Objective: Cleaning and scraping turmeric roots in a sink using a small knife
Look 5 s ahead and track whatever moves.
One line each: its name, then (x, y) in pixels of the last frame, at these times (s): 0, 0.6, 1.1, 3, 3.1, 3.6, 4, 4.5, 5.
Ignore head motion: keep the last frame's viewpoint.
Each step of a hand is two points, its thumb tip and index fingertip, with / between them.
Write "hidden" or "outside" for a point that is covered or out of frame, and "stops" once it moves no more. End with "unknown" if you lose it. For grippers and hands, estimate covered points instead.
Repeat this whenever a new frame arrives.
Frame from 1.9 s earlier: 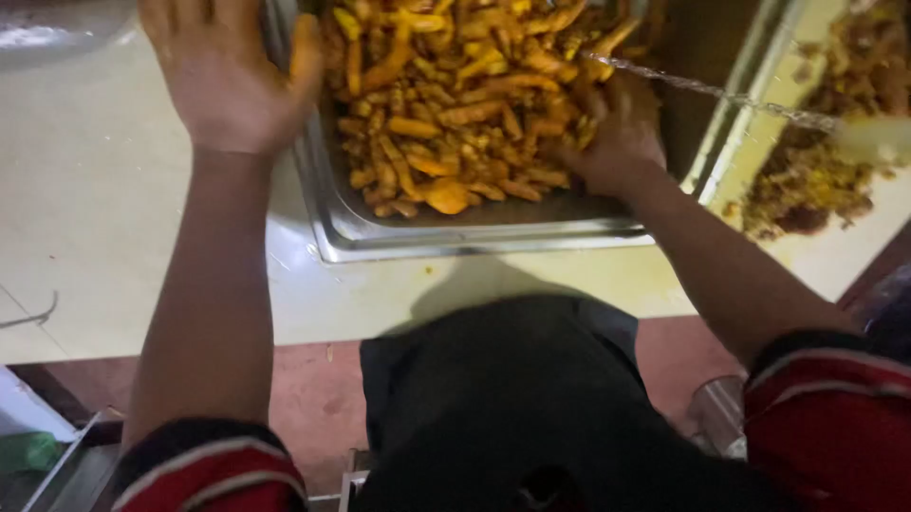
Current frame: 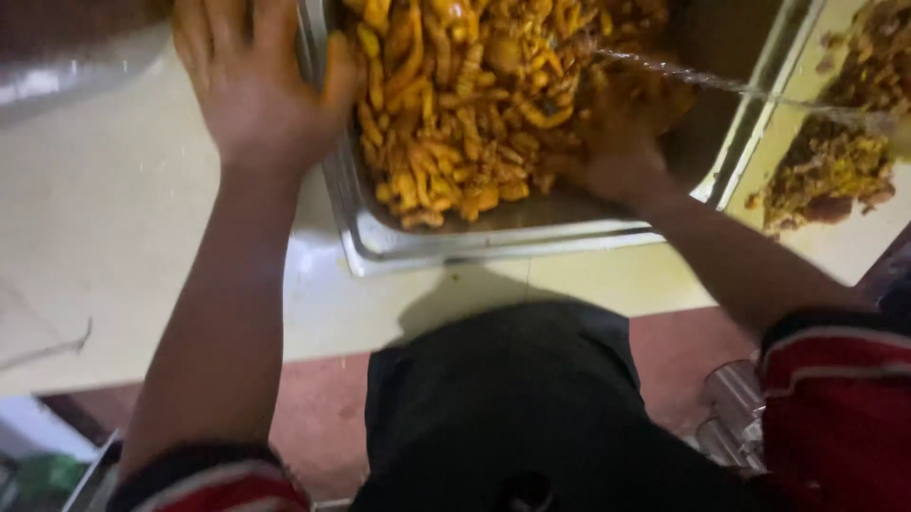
large round turmeric root: hidden hidden hidden hidden hidden hidden (569, 55) (675, 55) (705, 50)
heap of small turmeric roots: (484, 102) (484, 90) (476, 85) (451, 95) (452, 103) (465, 96) (463, 91) (487, 71) (487, 71)
left hand: (336, 40)/outside (333, 37)/outside (340, 28)/outside (350, 31)/outside (339, 25)/outside (322, 15)/outside (324, 1)/outside (323, 11)/outside (326, 12)/outside
right hand: (546, 143)/(565, 124) (558, 146)/(573, 96) (495, 109)/(492, 97) (509, 34)/(521, 51) (497, 55)/(500, 68) (603, 113)/(610, 76) (576, 83)/(583, 95) (715, 61)/(677, 4) outside/(707, 30)

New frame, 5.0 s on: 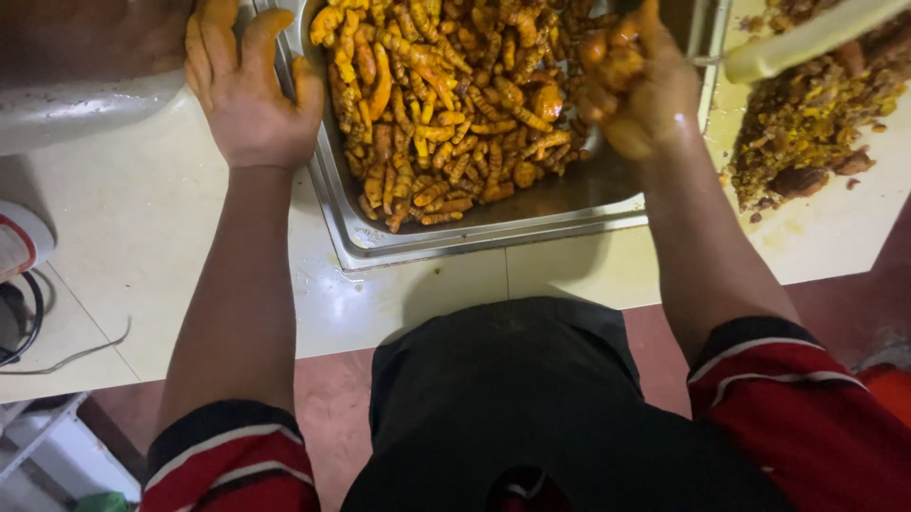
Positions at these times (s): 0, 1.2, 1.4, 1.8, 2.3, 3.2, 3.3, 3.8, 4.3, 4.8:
large round turmeric root: (619, 64) (645, 77) (643, 103) (627, 184) (614, 213) (650, 262) (626, 236) (624, 229) (614, 225) (604, 235)
small black-handled knife: hidden hidden hidden (701, 239) (654, 320) (676, 258) (695, 292) (745, 245) (651, 322) (645, 314)
left hand: (301, 66)/(285, 18) (675, 10)/(691, 21) (663, 55)/(672, 67) (653, 126)/(649, 163) (635, 180)/(639, 166) (657, 225)/(658, 238) (637, 197)/(640, 204) (631, 170)/(657, 214) (634, 188)/(632, 202) (627, 206)/(627, 223)

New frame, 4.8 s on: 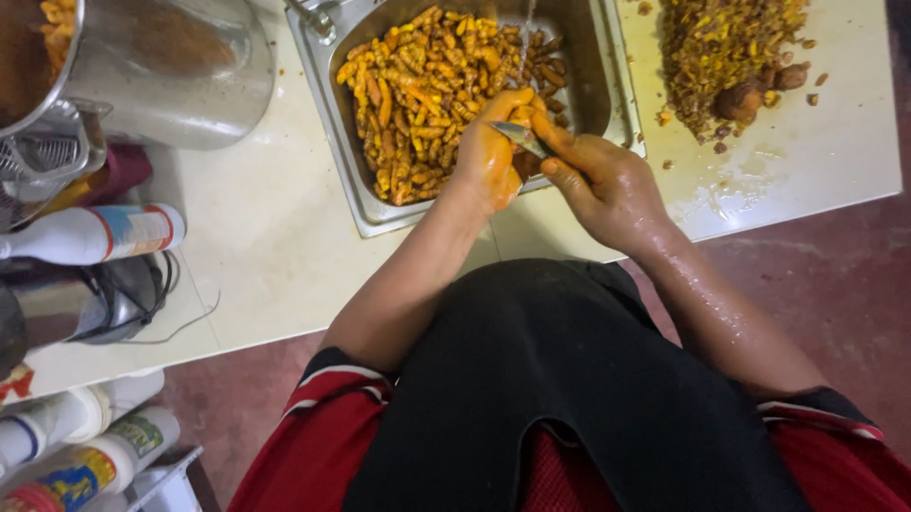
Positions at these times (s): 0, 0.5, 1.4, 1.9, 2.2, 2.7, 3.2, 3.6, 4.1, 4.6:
large round turmeric root: (522, 121) (517, 119) (525, 119) (521, 119) (528, 118) (540, 120) (554, 122) (538, 112) (538, 113) (548, 121)
small black-handled knife: (542, 149) (538, 144) (595, 106) (535, 148) (548, 143) (557, 141) (600, 150) (675, 112) (554, 145) (585, 136)
left hand: (529, 91)/(536, 107) (520, 89)/(528, 104) (524, 77)/(541, 98) (519, 87)/(529, 101) (524, 92)/(529, 98) (536, 89)/(546, 107) (539, 73)/(568, 98) (539, 72)/(557, 91) (533, 78)/(544, 92) (541, 81)/(565, 96)
right hand: (546, 167)/(539, 123) (538, 164)/(535, 119) (594, 142)/(611, 75) (531, 166)/(540, 102) (547, 166)/(546, 124) (559, 160)/(558, 118) (598, 127)/(595, 92) (663, 115)/(684, 49) (553, 162)/(558, 109) (589, 135)/(581, 100)

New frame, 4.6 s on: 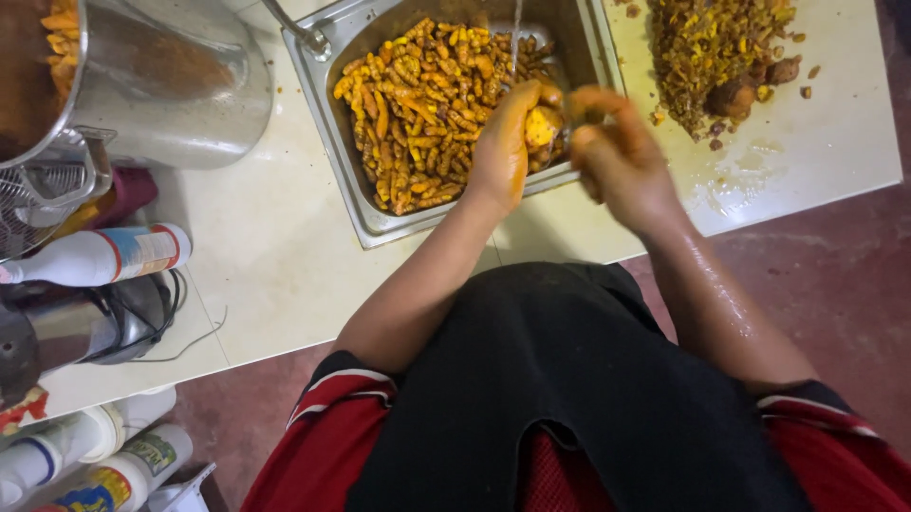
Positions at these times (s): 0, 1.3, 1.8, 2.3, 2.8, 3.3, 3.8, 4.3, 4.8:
large round turmeric root: (541, 127) (530, 126) (535, 129) (532, 122) (523, 126) (534, 133) (545, 146) (535, 133) (532, 132)
small black-handled knife: (578, 139) (543, 153) (602, 132) (571, 145) (539, 158) (542, 149) (554, 131) (675, 100) (544, 165)
left hand: (532, 88)/(557, 101) (528, 92)/(532, 109) (520, 69)/(557, 104) (521, 89)/(550, 89) (515, 97)/(539, 104) (518, 108)/(539, 111) (532, 124)/(549, 132) (522, 83)/(548, 110) (529, 99)/(532, 109)
right hand: (583, 138)/(572, 105) (544, 170)/(552, 115) (606, 138)/(600, 88) (613, 122)/(645, 62) (536, 171)/(537, 124) (542, 163)/(546, 130) (565, 142)/(561, 123) (671, 112)/(715, 51) (540, 180)/(547, 111)

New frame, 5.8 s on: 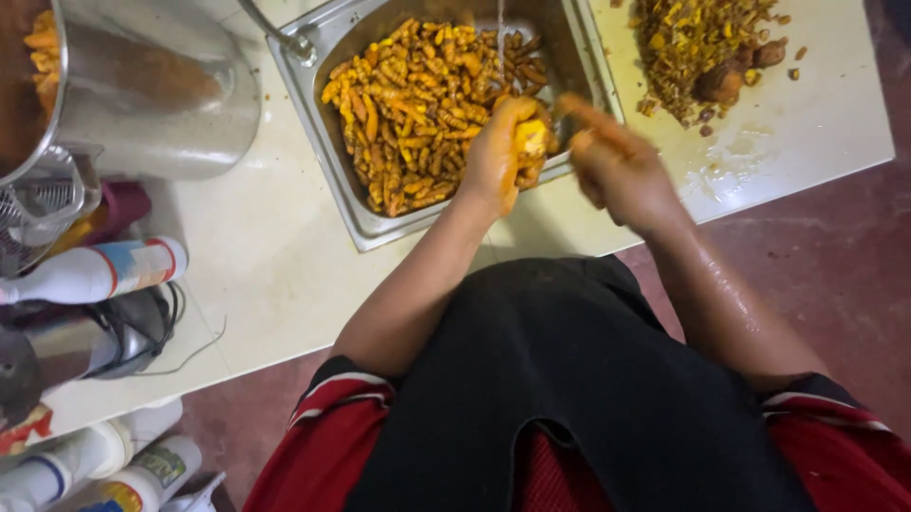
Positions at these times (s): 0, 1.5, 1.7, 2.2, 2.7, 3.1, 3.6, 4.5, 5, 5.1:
large round turmeric root: (531, 139) (530, 133) (535, 140) (524, 123) (531, 116) (528, 119) (529, 128) (529, 134) stops
small black-handled knife: (581, 137) (549, 156) (567, 137) (690, 117) (550, 149) (544, 147) (621, 127) (547, 139) (545, 156) (545, 158)
left hand: (532, 104)/(544, 126) (523, 101)/(536, 115) (532, 97)/(546, 121) (513, 80)/(543, 108) (519, 76)/(539, 93) (519, 85)/(535, 101) (521, 86)/(543, 106) (522, 93)/(545, 117) (534, 102)/(551, 121) (533, 108)/(552, 131)
right hand: (592, 143)/(579, 101) (553, 175)/(548, 128) (577, 160)/(570, 125) (772, 65)/(670, 89) (548, 164)/(556, 95) (543, 164)/(544, 104) (611, 120)/(637, 48) (547, 155)/(542, 114) (544, 170)/(541, 110) (547, 174)/(543, 122)

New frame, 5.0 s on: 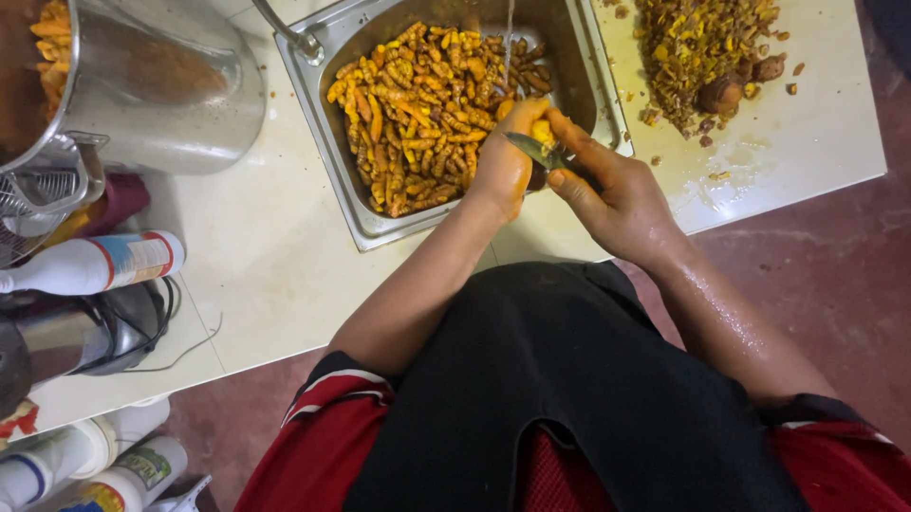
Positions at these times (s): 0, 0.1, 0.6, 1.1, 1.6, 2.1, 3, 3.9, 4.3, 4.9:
small black-handled knife: (552, 159) (553, 161) (557, 165) (633, 144) (608, 123) (547, 156) (701, 82) (552, 172) (559, 175) (697, 91)
left hand: (541, 107)/(558, 125) (539, 113)/(557, 136) (543, 117)/(564, 141) (541, 91)/(566, 106) (541, 83)/(555, 105) (541, 97)/(534, 111) (546, 99)/(557, 126) (546, 113)/(559, 132) (549, 126)/(561, 155) (531, 88)/(555, 124)
right hand: (550, 173)/(550, 114) (553, 177)/(551, 126) (557, 178)/(550, 134) (624, 116)/(666, 46) (596, 142)/(615, 75) (548, 176)/(553, 112) (700, 96)/(722, 55) (549, 189)/(543, 131) (564, 192)/(551, 149) (696, 100)/(740, 54)

